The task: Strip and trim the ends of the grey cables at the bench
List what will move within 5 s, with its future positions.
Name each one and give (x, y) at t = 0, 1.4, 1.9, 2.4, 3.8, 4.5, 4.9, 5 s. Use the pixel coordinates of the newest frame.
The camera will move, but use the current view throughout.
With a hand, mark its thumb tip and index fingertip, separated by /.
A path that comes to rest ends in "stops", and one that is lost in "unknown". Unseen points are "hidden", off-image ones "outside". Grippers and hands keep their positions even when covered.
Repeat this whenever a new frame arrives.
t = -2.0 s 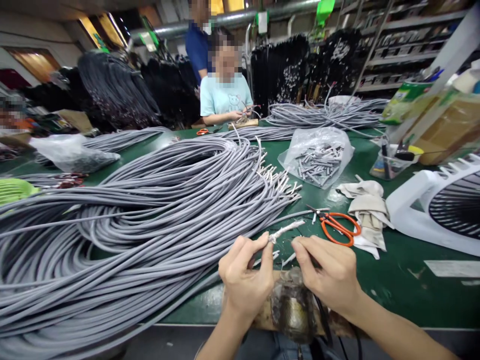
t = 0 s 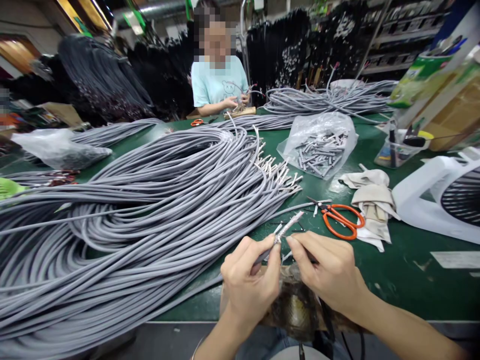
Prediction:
grey cable with stripped end: (264, 253) (270, 252) (269, 255) (255, 244) (262, 244) (261, 251) (261, 248) (261, 245)
thin black pick tool: (307, 255) (311, 256) (310, 268) hidden (308, 289) (302, 249) (299, 290) (297, 295)
left hand: (274, 249)/(278, 240) (275, 247)/(281, 238) (273, 249)/(280, 239) (265, 240)/(270, 235) (270, 239)/(272, 235) (275, 245)/(276, 239) (271, 240)/(274, 237) (269, 238)/(273, 237)
right hand: (292, 241)/(292, 254) (293, 244)/(298, 262) (293, 251)/(291, 259) (285, 323)/(279, 317) (286, 266)/(283, 275) (284, 238)/(287, 252) (282, 281)/(280, 286) (286, 280)/(282, 285)

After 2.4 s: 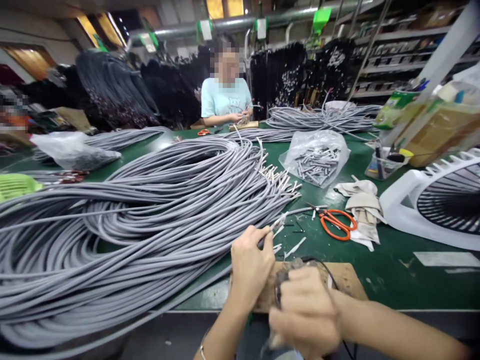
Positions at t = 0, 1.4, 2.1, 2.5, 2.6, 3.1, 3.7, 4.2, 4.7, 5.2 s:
grey cable with stripped end: (264, 240) (269, 240) (269, 246) (268, 243) (269, 241) (267, 243) (267, 248) (262, 247) (241, 210) (266, 241)
thin black pick tool: hidden (311, 273) (304, 244) (304, 274) (302, 275) (305, 245) (303, 257) (301, 246) (299, 235) (297, 225)
left hand: (273, 237)/(277, 233) (276, 236)/(278, 233) (282, 241)/(282, 235) (278, 237)/(280, 235) (276, 235)/(279, 235) (274, 238)/(279, 236) (281, 245)/(282, 242) (276, 240)/(280, 238) (262, 213)/(262, 227) (254, 219)/(274, 222)
right hand: (294, 291)/(289, 293) (293, 254)/(289, 264) (290, 234)/(292, 247) (289, 266)/(287, 272) (293, 263)/(289, 270) (292, 236)/(290, 243) (289, 249)/(286, 258) (301, 233)/(298, 249) (309, 301)/(294, 302) (280, 222)/(279, 231)

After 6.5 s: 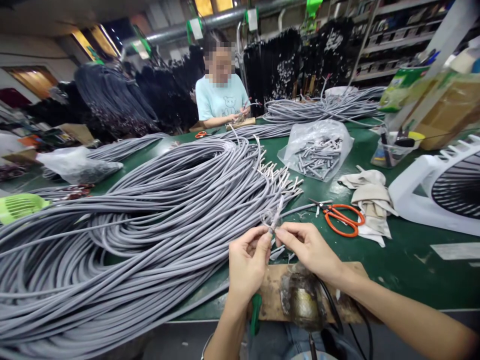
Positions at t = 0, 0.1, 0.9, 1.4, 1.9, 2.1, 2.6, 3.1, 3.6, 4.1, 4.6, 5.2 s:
grey cable with stripped end: (267, 236) (267, 237) (258, 236) (260, 238) (266, 236) (266, 239) (264, 238) (275, 249) (272, 246) (278, 256) (263, 240) (257, 243)
thin black pick tool: (297, 237) (298, 236) (295, 243) (295, 238) (301, 236) (300, 238) (302, 233) (301, 213) (320, 243) (301, 242) (319, 205) (300, 238)
left hand: (272, 233)/(274, 233) (276, 236)/(275, 234) (263, 228)/(270, 233) (275, 235)/(274, 234) (275, 235)/(270, 229) (274, 236)/(267, 229) (274, 235)/(272, 239) (278, 252)/(277, 277) (273, 255)/(270, 231) (281, 271)/(287, 289) (272, 239)/(272, 236) (270, 239)/(270, 235)
right hand: (276, 230)/(281, 248) (278, 229)/(283, 248) (278, 233)/(273, 239) (278, 231)/(281, 244) (283, 231)/(285, 244) (283, 233)/(281, 242) (286, 227)/(290, 239) (285, 211)/(286, 224) (296, 239)/(292, 229) (291, 231)/(294, 236) (300, 209)/(304, 210) (287, 231)/(284, 231)

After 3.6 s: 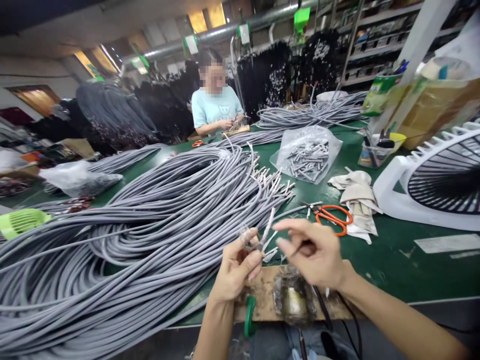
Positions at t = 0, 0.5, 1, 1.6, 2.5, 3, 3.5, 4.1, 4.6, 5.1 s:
grey cable with stripped end: (258, 246) (264, 255) (254, 242) (247, 245) (250, 247) (254, 247) (257, 243) (262, 241) (266, 244) (259, 246)
thin black pick tool: (301, 241) (287, 242) (304, 206) (287, 238) (288, 235) (290, 234) (292, 234) (292, 229) (287, 229) (283, 229)
left hand: (260, 254)/(256, 232) (266, 269)/(272, 285) (262, 240)/(262, 238) (259, 241)/(260, 236) (263, 243)/(263, 239) (265, 243)/(265, 236) (263, 242)/(270, 237) (264, 244)/(262, 262) (267, 249)/(266, 268) (260, 254)/(251, 255)
right hand: (280, 238)/(277, 229) (278, 231)/(280, 236) (287, 210)/(291, 212) (275, 232)/(273, 232) (270, 233)/(274, 246) (272, 227)/(281, 244) (274, 231)/(271, 239) (274, 223)/(275, 237) (327, 183)/(334, 194) (261, 243)/(264, 245)

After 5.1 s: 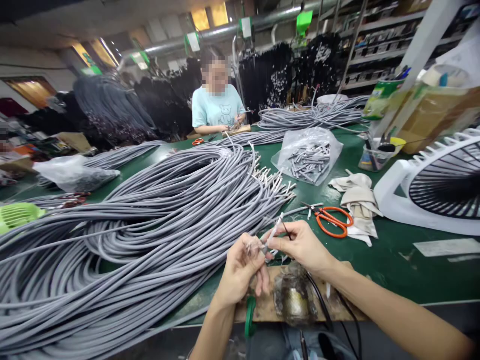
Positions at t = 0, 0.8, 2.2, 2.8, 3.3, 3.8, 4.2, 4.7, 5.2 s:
grey cable with stripped end: (262, 247) (251, 237) (248, 250) (257, 252) (262, 255) (257, 246) (253, 239) (256, 241) (243, 242)
thin black pick tool: (287, 230) (297, 208) (288, 248) (290, 241) (287, 237) (284, 232) (286, 220) (308, 213) (294, 220)
left hand: (263, 254)/(254, 256) (256, 238)/(254, 232) (258, 246)/(259, 239) (264, 251)/(271, 246) (265, 256)/(247, 268) (258, 246)/(243, 249) (254, 236)/(258, 243) (260, 243)/(264, 240) (232, 235)/(243, 241)
right hand: (265, 244)/(267, 245) (284, 212)/(287, 215) (276, 239)/(271, 241) (277, 234)/(278, 243) (285, 216)/(288, 223) (260, 246)/(267, 244) (269, 225)/(275, 230) (289, 208)/(289, 214) (278, 220)/(282, 237)

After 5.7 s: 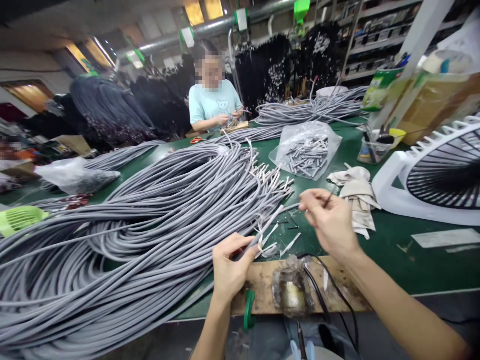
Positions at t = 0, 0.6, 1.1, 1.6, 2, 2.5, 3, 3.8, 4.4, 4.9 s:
grey cable with stripped end: (249, 246) (241, 242) (245, 233) (243, 245) (250, 243) (262, 241) (259, 243) (254, 249) (243, 234) (257, 239)
thin black pick tool: (329, 200) (286, 235) (298, 244) (301, 231) (302, 221) (305, 209) (290, 237) (281, 228) (315, 206) (302, 219)
left hand: (260, 244)/(261, 240) (252, 236)/(252, 231) (250, 229)/(256, 226) (242, 239)/(244, 232) (249, 238)/(244, 238) (260, 252)/(274, 247) (260, 247)/(247, 259) (261, 253)/(249, 241) (246, 231)/(254, 242) (266, 234)/(262, 218)
right hand: (301, 195)/(300, 198) (269, 236)/(270, 248) (284, 261)/(280, 271) (263, 243)/(274, 259) (263, 243)/(274, 259) (290, 212)/(295, 231) (268, 238)/(265, 231) (256, 241)/(265, 243) (294, 202)/(294, 208) (280, 219)/(281, 224)

